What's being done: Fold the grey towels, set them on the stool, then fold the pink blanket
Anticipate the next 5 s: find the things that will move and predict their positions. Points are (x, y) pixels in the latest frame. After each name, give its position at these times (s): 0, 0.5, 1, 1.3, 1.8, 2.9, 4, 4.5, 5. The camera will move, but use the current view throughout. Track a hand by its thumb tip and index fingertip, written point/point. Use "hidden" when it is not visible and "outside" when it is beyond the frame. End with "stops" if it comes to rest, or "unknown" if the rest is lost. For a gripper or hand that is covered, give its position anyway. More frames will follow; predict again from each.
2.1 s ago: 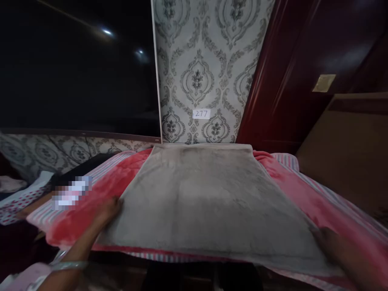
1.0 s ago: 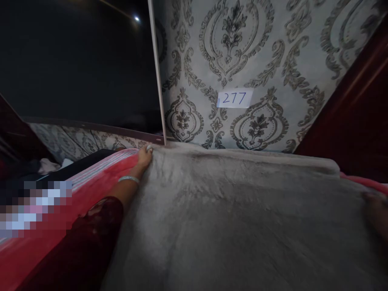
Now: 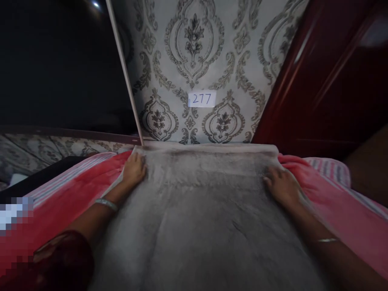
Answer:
grey towel: (205, 214) (203, 210) (203, 214) (201, 219) (204, 232) (202, 241) (207, 235) (204, 235) (192, 232)
left hand: (155, 166)/(154, 158) (198, 189)/(199, 177) (167, 171)/(165, 163) (164, 185)/(163, 175) (101, 228)/(104, 210) (97, 273)/(96, 248) (141, 197)/(143, 183) unknown
right hand: (258, 177)/(259, 168) (241, 178)/(239, 170) (252, 175)/(252, 168) (254, 194)/(253, 185) outside/(361, 274) outside/(250, 265) outside/(249, 266) outside/(247, 264) outside/(248, 264)

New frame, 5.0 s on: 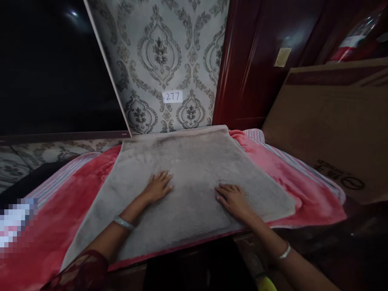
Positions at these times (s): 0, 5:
left hand: (170, 186)/(171, 175) (93, 199)/(93, 206)
right hand: (218, 195)/(215, 189) (267, 177)/(267, 179)

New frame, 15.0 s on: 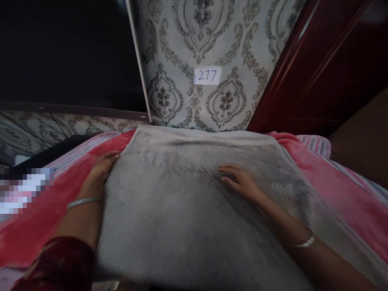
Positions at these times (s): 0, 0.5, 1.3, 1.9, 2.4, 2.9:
grey towel: (203, 198) (197, 199) (195, 200) (195, 196) (195, 196) (198, 194)
left hand: (121, 157)/(121, 154) (155, 170)/(154, 167) (160, 169)/(157, 172) (154, 160)/(152, 164) (154, 164)/(155, 167) (152, 159)/(149, 163)
right hand: (221, 177)/(216, 172) (217, 179)/(216, 176) (220, 174)/(218, 178) (213, 178)/(211, 174) (220, 171)/(218, 176) (215, 172)/(211, 174)

